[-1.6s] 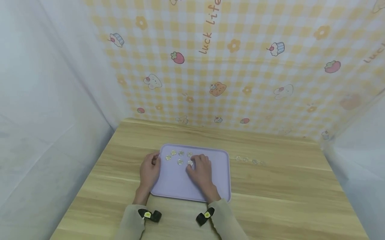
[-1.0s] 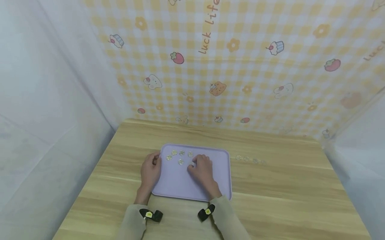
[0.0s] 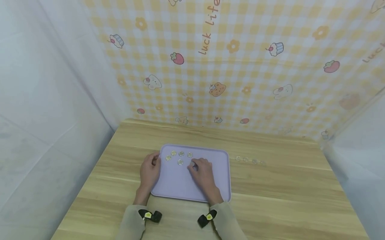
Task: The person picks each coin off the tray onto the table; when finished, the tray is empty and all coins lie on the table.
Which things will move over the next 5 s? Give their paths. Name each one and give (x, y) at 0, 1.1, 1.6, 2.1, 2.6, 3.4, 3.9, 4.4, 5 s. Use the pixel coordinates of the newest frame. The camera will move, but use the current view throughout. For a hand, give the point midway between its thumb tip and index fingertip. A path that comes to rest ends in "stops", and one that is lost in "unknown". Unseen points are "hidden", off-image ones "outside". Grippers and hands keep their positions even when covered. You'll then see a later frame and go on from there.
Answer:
small metal coin: (192, 164) (193, 165) (193, 164) (192, 160) (193, 159) (214, 156) (230, 155) (248, 155) (261, 156)
right hand: (188, 165) (189, 166) (189, 165) (190, 162) (191, 161) (213, 158) (229, 157) (249, 156) (261, 157)

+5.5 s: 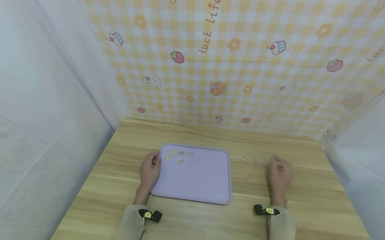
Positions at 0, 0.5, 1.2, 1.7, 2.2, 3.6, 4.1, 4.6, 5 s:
right hand: (274, 159) (275, 162) (272, 164) (272, 164) (275, 163) (279, 160) (264, 158) (253, 156) (244, 157)

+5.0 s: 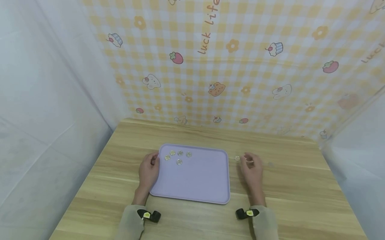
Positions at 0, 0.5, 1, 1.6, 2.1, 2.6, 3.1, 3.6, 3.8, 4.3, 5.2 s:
right hand: (242, 157) (231, 158) (216, 161) (209, 162) (198, 160) (189, 157) (184, 156) (187, 155) stops

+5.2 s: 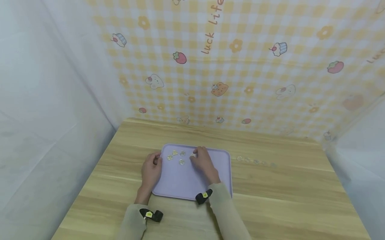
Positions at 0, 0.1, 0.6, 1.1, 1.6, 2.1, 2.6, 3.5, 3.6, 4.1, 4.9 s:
small metal coin: (194, 155) (194, 155) (195, 155) (194, 156) (193, 156) (193, 154) (193, 151) (195, 151) (195, 151) (202, 151) (220, 152)
right hand: (190, 156) (191, 157) (191, 156) (190, 157) (189, 158) (190, 155) (190, 153) (193, 153) (193, 153) (199, 154) (218, 155)

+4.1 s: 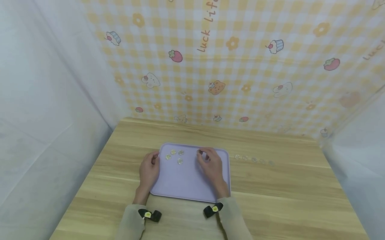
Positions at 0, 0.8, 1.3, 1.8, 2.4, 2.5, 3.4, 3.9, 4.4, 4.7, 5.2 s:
small metal coin: (199, 151) (218, 151) (226, 153) (229, 155) (231, 158) (231, 158) (236, 164) stops
right hand: (197, 153) (216, 154) (225, 155) (229, 157) (230, 159) (231, 160) (235, 166) (235, 166) (235, 167) (235, 166) (240, 165)

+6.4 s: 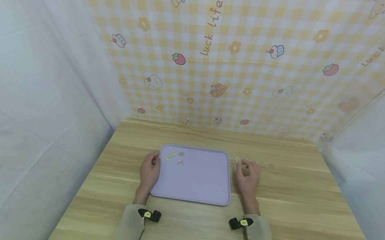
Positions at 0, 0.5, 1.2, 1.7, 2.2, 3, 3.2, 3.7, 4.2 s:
right hand: (239, 164) (231, 162) (218, 160) (208, 158) (195, 157) (178, 161) stops

